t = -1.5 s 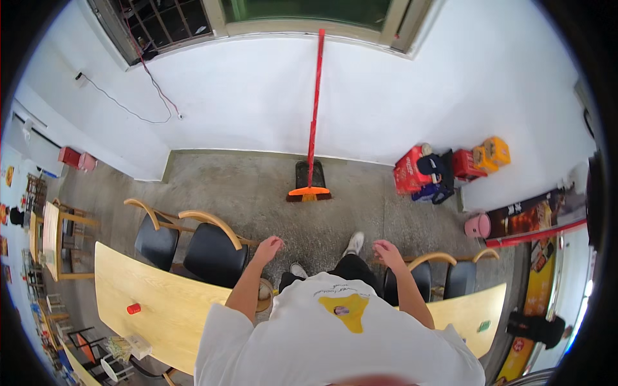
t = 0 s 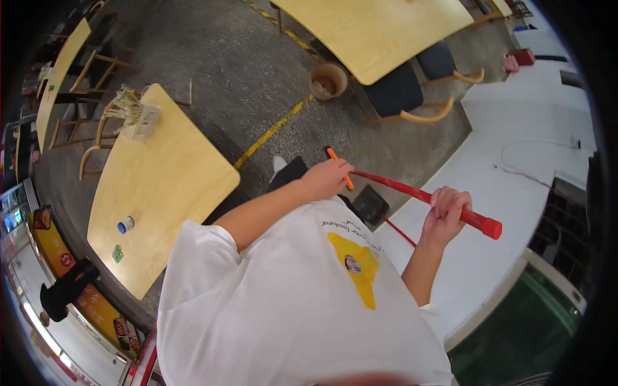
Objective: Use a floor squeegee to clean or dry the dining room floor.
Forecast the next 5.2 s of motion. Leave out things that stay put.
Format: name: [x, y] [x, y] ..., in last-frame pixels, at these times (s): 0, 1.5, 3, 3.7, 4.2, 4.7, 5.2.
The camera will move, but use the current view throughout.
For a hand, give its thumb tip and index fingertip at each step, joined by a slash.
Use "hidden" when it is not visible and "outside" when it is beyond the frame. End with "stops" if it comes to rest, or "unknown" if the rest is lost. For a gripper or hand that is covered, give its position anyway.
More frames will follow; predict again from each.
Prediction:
red-handled floor squeegee with orange head: [379, 179] [254, 81] [145, 10] [146, 3] outside [154, 6] [153, 3]
left hand: [346, 186]/[354, 172] [268, 88]/[260, 95] [156, 15]/[152, 17] [158, 6]/[153, 12] outside [162, 14]/[161, 18] [163, 13]/[165, 15]
right hand: [462, 195]/[454, 210] [249, 36]/[262, 35] outside outside unknown

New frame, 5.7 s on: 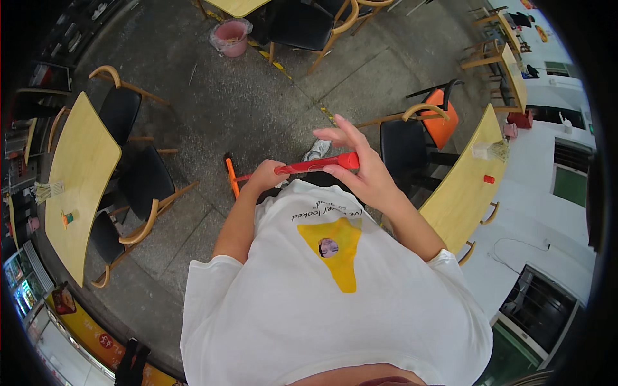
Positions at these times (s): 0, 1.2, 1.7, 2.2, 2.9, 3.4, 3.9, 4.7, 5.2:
red-handled floor squeegee with orange head: [284, 170] [283, 154] [324, 125] [326, 127] [259, 194] [251, 196] [266, 176] [257, 191] [267, 181]
left hand: [288, 176]/[286, 174] [288, 158]/[280, 157] [322, 133]/[320, 124] [326, 140]/[319, 133] [269, 195]/[263, 193] [264, 189]/[257, 190] [277, 170]/[269, 174] [264, 189]/[260, 190] [272, 182]/[269, 181]
right hand: [328, 171]/[338, 114] [317, 183]/[332, 186] [328, 164]/[339, 162] [345, 144]/[359, 154] [271, 240]/[286, 229] [278, 236]/[294, 222] [313, 238]/[330, 224] [300, 227]/[315, 217] [302, 221]/[321, 214]

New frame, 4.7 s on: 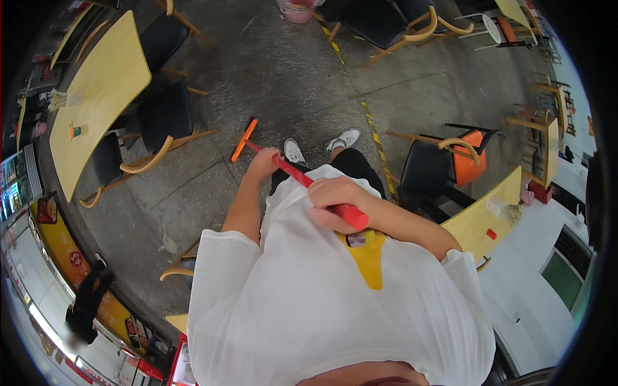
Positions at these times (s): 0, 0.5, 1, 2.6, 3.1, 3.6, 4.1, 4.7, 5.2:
red-handled floor squeegee with orange head: [279, 162] [292, 157] [277, 165] [287, 153] [303, 137] [284, 158] [283, 161] [287, 162] [287, 145]
left hand: [283, 161]/[278, 161] [293, 157]/[290, 155] [282, 164]/[277, 163] [283, 155]/[282, 154] [298, 140]/[298, 137] [278, 163]/[278, 160] [277, 162]/[275, 161] [276, 164]/[277, 162] [292, 138]/[289, 137]
right hand: [317, 218]/[334, 213] [321, 213]/[343, 213] [315, 210]/[333, 208] [336, 199]/[351, 203] [344, 190]/[354, 198] [348, 175]/[352, 188] [324, 180]/[336, 191] [348, 168]/[352, 183] [333, 204]/[348, 206]

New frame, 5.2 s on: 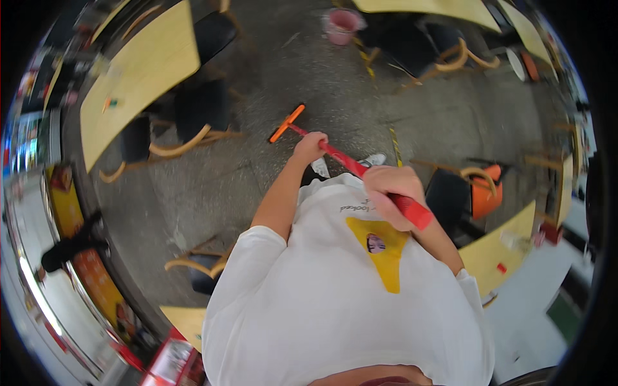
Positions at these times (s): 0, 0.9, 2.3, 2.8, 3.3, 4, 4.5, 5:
red-handled floor squeegee with orange head: [325, 148] [318, 132] [310, 163] [330, 142] [323, 149] [327, 133] [304, 173] [323, 148]
left hand: [326, 149]/[323, 146] [322, 136]/[319, 135] [302, 164]/[299, 162] [323, 138]/[319, 137] [310, 148]/[308, 146] [320, 137]/[318, 134] [296, 177]/[295, 177] [319, 151]/[318, 150]
right hand: [371, 194]/[384, 198] [344, 222]/[363, 213] [343, 178]/[358, 188] [337, 195]/[357, 198] [357, 186]/[372, 194] [338, 203]/[358, 203] [354, 188]/[366, 194] [343, 203]/[363, 203]

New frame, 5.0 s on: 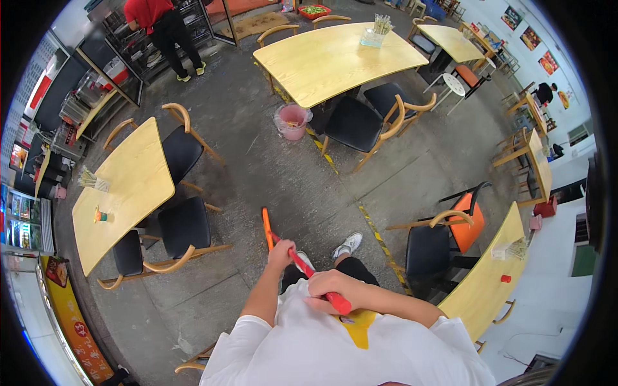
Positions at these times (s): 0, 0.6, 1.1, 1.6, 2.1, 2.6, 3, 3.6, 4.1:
red-handled floor squeegee with orange head: [294, 255] [282, 276] [290, 259] [357, 228] [428, 209] [441, 202] [445, 179] [452, 145] [469, 139]
left hand: [295, 253]/[293, 253] [278, 279]/[277, 277] [285, 262]/[284, 260] [345, 239]/[345, 232] [411, 226]/[409, 223] [415, 210]/[413, 205] [429, 194]/[426, 190] [443, 166]/[441, 162] [452, 154]/[451, 154]
right hand: [312, 304]/[329, 300] [315, 291]/[330, 290] [305, 297]/[321, 296] [379, 240]/[386, 249] [444, 211]/[447, 218] [473, 204]/[474, 215] [460, 170]/[465, 182] [459, 139]/[467, 147] [482, 124]/[487, 133]

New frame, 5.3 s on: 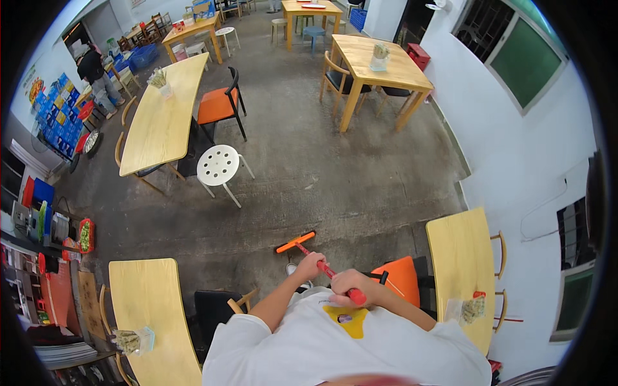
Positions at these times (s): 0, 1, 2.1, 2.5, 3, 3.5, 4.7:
red-handled floor squeegee with orange head: [322, 266] [341, 178] [331, 114] [309, 92] [303, 85] [307, 58] [278, 44]
left hand: [329, 265]/[323, 264] [338, 200]/[333, 202] [335, 139]/[330, 138] [320, 116]/[315, 118] [313, 111]/[308, 113] [309, 83]/[306, 78] [287, 67]/[287, 66]
right hand: [333, 299]/[349, 295] [362, 155]/[372, 162] [355, 94]/[363, 90] [316, 63]/[326, 61] [311, 52]/[320, 52] [320, 31]/[327, 31] [283, 16]/[289, 16]

